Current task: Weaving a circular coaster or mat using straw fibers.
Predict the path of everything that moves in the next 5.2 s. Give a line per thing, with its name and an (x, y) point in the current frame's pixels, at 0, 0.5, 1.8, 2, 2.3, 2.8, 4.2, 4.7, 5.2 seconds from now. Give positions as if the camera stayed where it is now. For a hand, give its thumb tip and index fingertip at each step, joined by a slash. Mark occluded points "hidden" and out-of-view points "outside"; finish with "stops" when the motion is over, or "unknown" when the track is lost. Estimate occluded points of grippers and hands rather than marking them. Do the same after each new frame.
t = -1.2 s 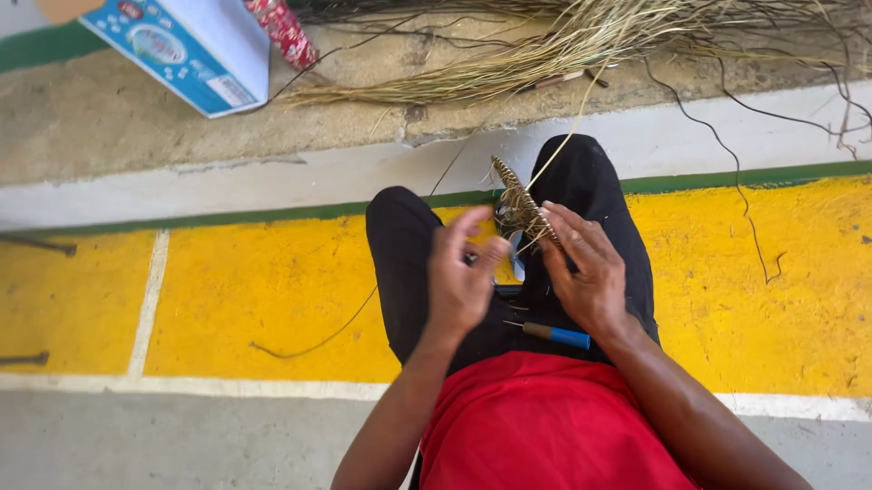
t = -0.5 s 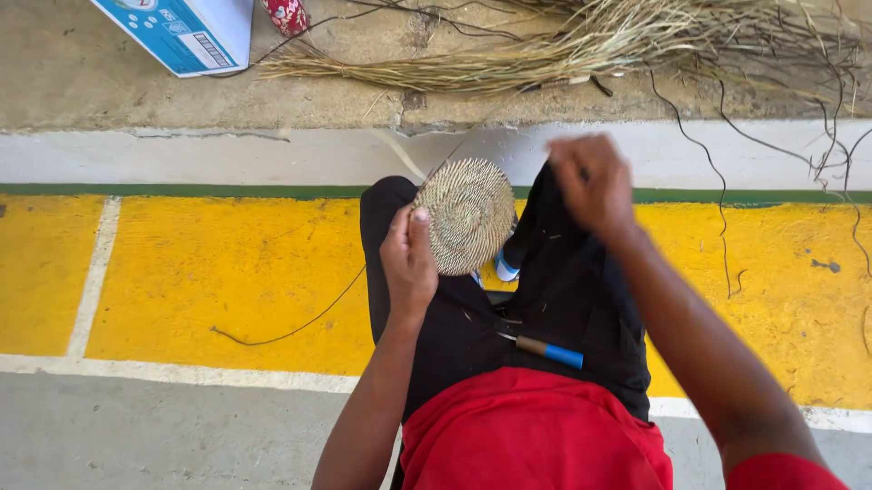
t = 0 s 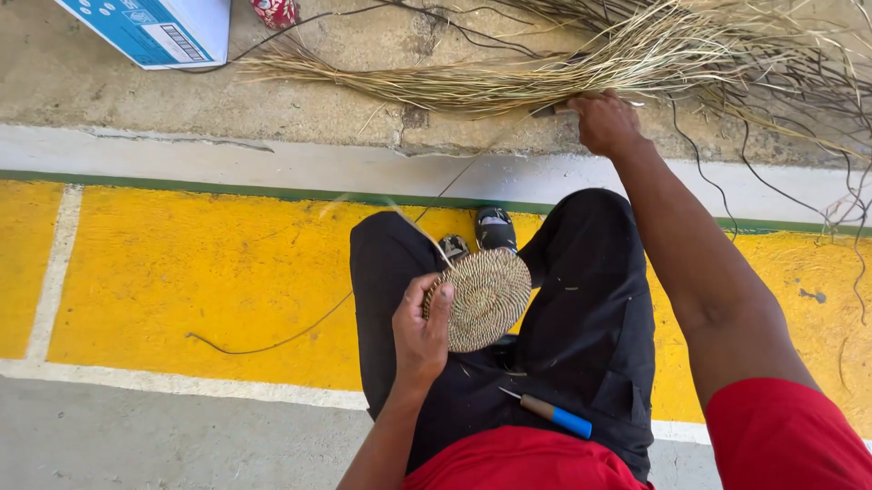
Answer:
round woven straw coaster: (480, 299) (479, 305) (530, 372) (529, 372) (530, 375) (522, 381) (530, 374) stops
small wooden-handled knife: (561, 108) (577, 134) (554, 423) (555, 422) (558, 422) (679, 365) (557, 422) (563, 417) (576, 416)
left hand: (446, 288)/(448, 283) (465, 306)/(459, 297) (519, 412)/(518, 395) (518, 410)/(516, 395) (517, 412)/(517, 398) (499, 412)/(497, 400) (519, 414)/(518, 398) stops
right hand: (588, 118)/(569, 103) (584, 147)/(588, 138) (539, 423)/(565, 374) (541, 422)/(562, 373) (546, 423)/(557, 374) (657, 370)/(655, 349) (541, 418)/(557, 373) (550, 413)/(558, 372) (561, 418)/(561, 374)

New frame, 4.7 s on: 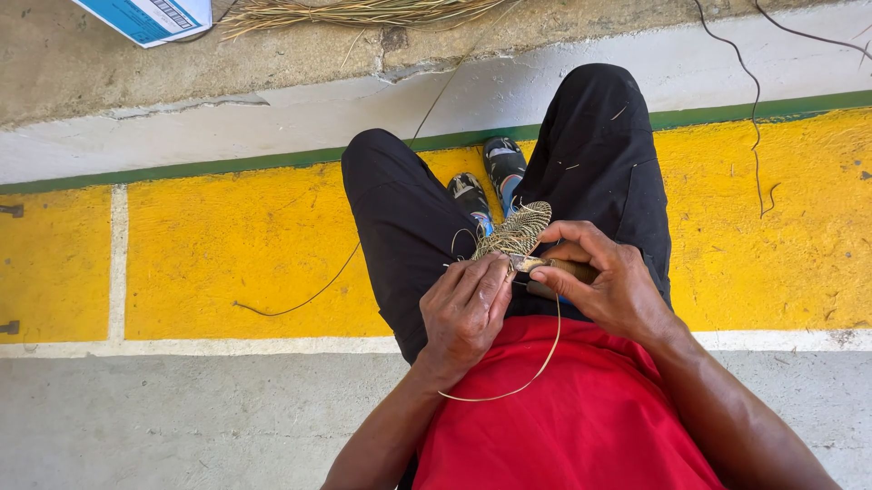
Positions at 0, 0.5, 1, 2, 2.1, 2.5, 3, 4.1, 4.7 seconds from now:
round woven straw coaster: (514, 234) (515, 237) (517, 239) (514, 240) (514, 240) (516, 243) (503, 247) (487, 238) (444, 221)
small wooden-handled knife: (548, 267) (560, 263) (563, 258) (554, 271) (556, 271) (564, 262) (550, 271) (534, 253) (698, 151)
left hand: (510, 276)/(505, 256) (509, 279)/(506, 258) (506, 281)/(504, 260) (504, 282)/(503, 261) (505, 282)/(503, 261) (507, 282)/(505, 261) (493, 284)/(490, 263) (479, 278)/(474, 257) (433, 256)/(422, 237)
right hand: (541, 275)/(547, 237) (552, 277)/(550, 238) (570, 258)/(561, 231) (544, 286)/(549, 248) (545, 285)/(546, 247) (557, 278)/(549, 243) (545, 279)/(548, 237) (524, 264)/(530, 232) (680, 177)/(684, 153)

